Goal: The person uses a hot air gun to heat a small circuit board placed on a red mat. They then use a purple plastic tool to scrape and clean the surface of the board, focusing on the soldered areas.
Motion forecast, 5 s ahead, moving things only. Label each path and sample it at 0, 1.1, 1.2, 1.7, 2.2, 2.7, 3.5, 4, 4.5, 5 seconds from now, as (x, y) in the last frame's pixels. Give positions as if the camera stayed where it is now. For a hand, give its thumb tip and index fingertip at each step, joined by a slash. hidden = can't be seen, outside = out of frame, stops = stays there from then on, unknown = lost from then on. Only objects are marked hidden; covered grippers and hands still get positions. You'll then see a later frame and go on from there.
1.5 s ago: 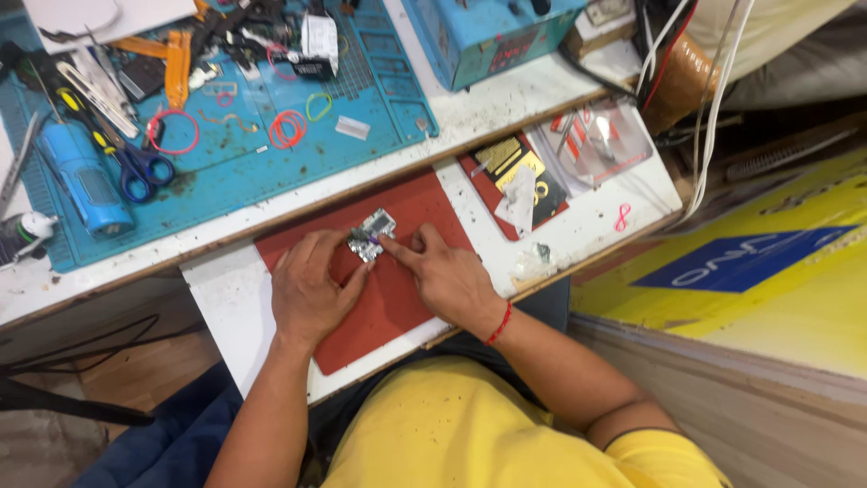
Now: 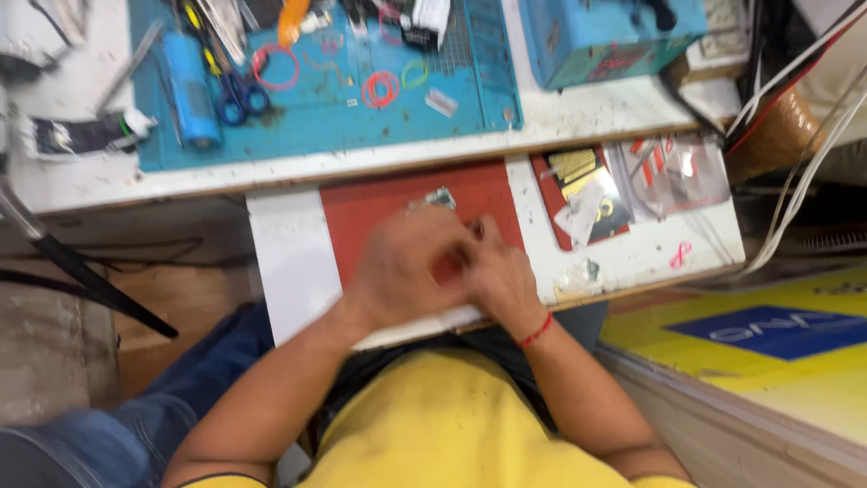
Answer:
small circuit board: (433, 201) (429, 213) stops
purple plastic tool: hidden (435, 227) (437, 225) (437, 228) (435, 231) (439, 226) (428, 232) (430, 236) (434, 221) (455, 218)
left hand: (485, 286)/(471, 256) (426, 235)/(410, 206) (422, 236)/(410, 205) (423, 242)/(413, 200) (423, 242)/(415, 207) (423, 241)/(409, 199) (421, 242)/(410, 201) (422, 246)/(414, 205) (421, 241)/(412, 202) (425, 239)/(407, 211)
right hand: (459, 261)/(443, 229) (463, 259)/(444, 228) (464, 259)/(445, 229) (465, 264)/(445, 231) (465, 264)/(444, 231) (472, 265)/(443, 229) (464, 269)/(436, 234) (463, 266)/(438, 236) (470, 252)/(443, 219) (486, 258)/(453, 220)

